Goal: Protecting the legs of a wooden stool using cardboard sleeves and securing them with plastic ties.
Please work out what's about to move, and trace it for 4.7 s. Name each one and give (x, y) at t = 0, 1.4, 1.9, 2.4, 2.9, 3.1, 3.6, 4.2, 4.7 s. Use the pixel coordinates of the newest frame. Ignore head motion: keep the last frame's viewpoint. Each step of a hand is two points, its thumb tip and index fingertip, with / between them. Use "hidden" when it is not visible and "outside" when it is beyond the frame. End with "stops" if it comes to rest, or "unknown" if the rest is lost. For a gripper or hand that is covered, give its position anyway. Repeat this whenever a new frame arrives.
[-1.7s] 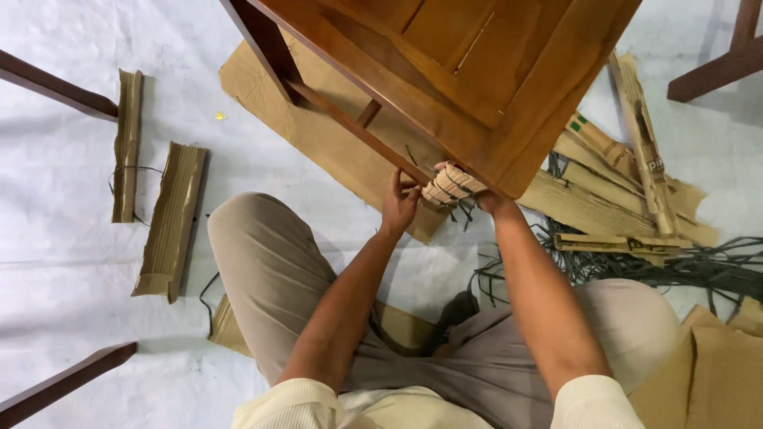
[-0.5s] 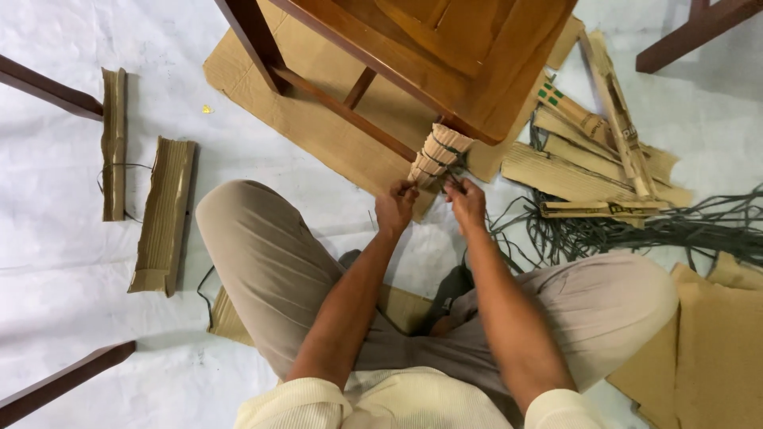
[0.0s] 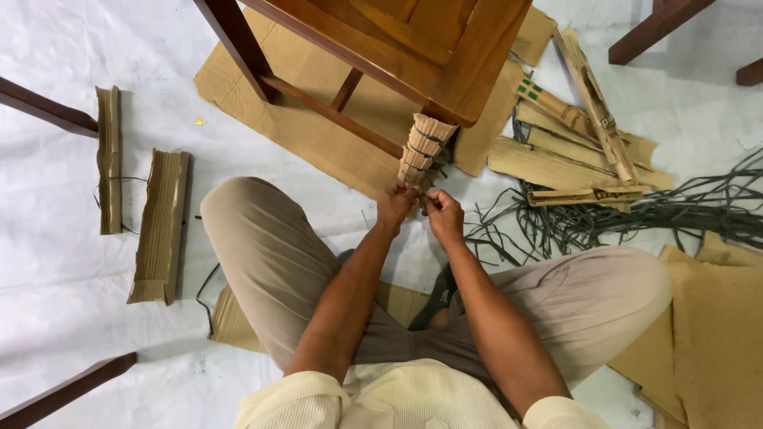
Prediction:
right hand: (425, 197)/(425, 199) (423, 194)/(420, 188) (422, 188)/(422, 187) (419, 189)/(421, 187) (425, 191)/(429, 187) (429, 185)/(435, 182) (427, 184)/(432, 185) (417, 192)/(413, 185) (415, 189)/(414, 185)

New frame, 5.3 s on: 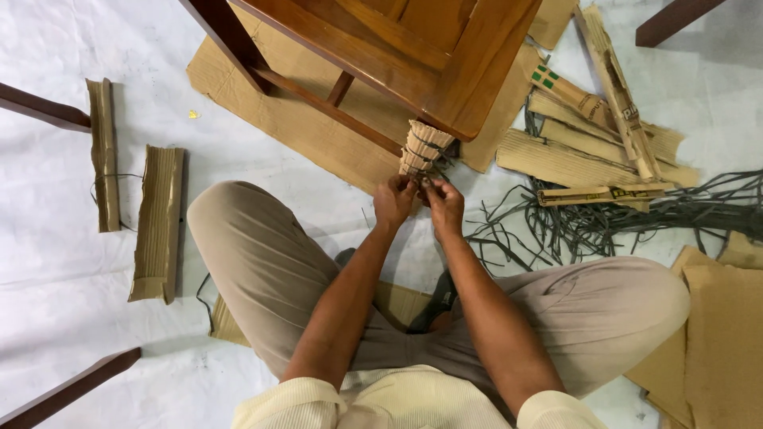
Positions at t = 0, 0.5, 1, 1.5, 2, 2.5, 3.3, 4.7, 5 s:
black plastic tie: (418, 179) (418, 179) (418, 179) (416, 179) (417, 178) (422, 175) (422, 161) stops
left hand: (415, 181)/(412, 181) (412, 178)/(412, 183) (411, 181)/(413, 179) (414, 183)/(413, 177) (414, 183)/(414, 180) (412, 183)/(412, 179) (421, 184)/(416, 176) (431, 189)/(435, 195) (440, 210)/(439, 214)
right hand: (426, 181)/(424, 182) (423, 183)/(422, 179) (422, 183)/(423, 180) (420, 185)/(420, 181) (423, 186)/(420, 181) (436, 181)/(442, 181) (452, 187)/(452, 187) (436, 220)/(430, 220) (470, 191)/(453, 191)

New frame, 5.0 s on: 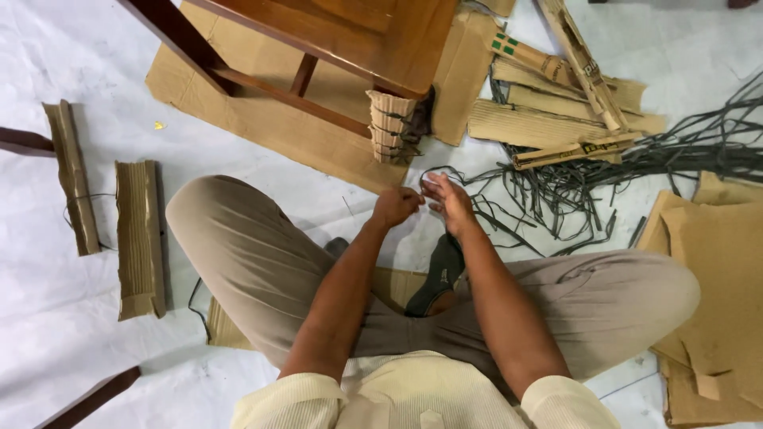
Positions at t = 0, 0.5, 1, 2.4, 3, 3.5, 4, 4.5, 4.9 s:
black plastic tie: (429, 170) (440, 186) (425, 174) (388, 161) (381, 174) (384, 187) (384, 181) stops
left hand: (417, 196)/(418, 200) (410, 192)/(407, 190) (371, 151)/(366, 140) (374, 170)/(373, 171) (381, 178)/(378, 182) (374, 181)/(372, 185) (383, 182)/(382, 186) (382, 186)/(382, 189) (384, 195)/(385, 191)
right hand: (443, 174)/(428, 176) (466, 151)/(456, 147) (434, 125)/(439, 130) (406, 163)/(405, 164) (390, 189)/(392, 185) (399, 194)/(398, 190) (387, 200)/(388, 195) (391, 183)/(395, 181) (382, 183)/(387, 185)

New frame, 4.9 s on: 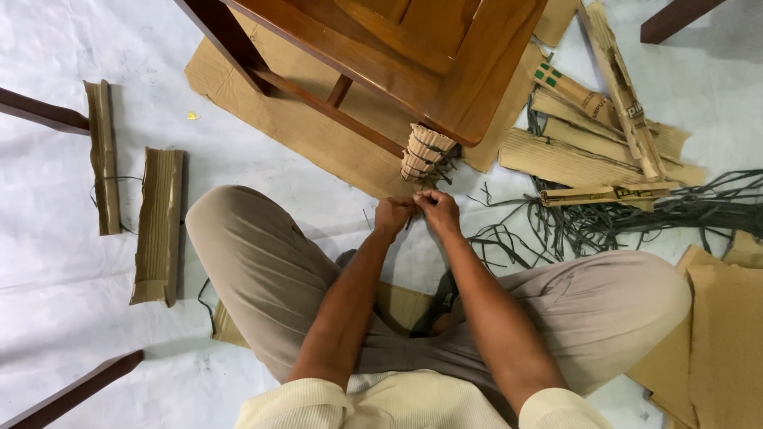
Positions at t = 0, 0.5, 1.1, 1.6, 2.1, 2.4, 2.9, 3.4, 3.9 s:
left hand: (415, 208)/(416, 204) (410, 207)/(409, 201) (406, 206)/(409, 205) (405, 191)/(412, 193) (409, 199)/(410, 195) (411, 201)/(415, 191) (404, 200)/(401, 200) (400, 194)/(394, 195) (399, 192)/(404, 187)
right hand: (414, 196)/(418, 198) (417, 195)/(419, 193) (419, 199)/(415, 191) (418, 196)/(417, 192) (417, 194)/(421, 195) (415, 196)/(418, 195) (423, 193)/(433, 196) (434, 188)/(444, 186) (428, 196)/(430, 193)

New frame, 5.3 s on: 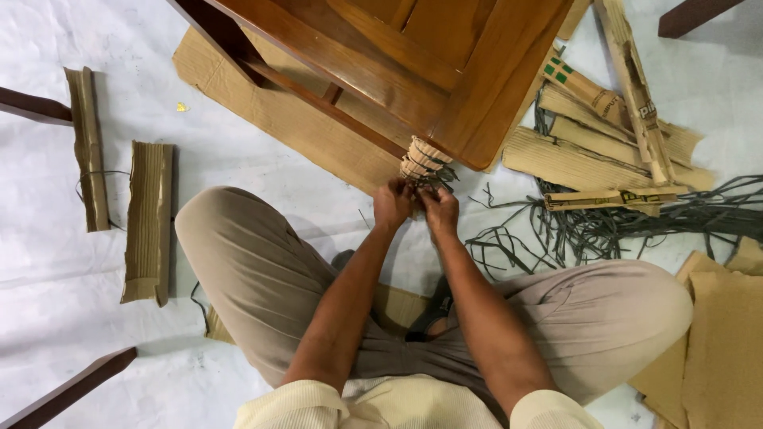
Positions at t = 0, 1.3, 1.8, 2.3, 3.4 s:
right hand: (420, 189)/(418, 188) (416, 192)/(418, 191) (415, 192)/(416, 188) (422, 188)/(429, 190) (457, 170)/(450, 171)

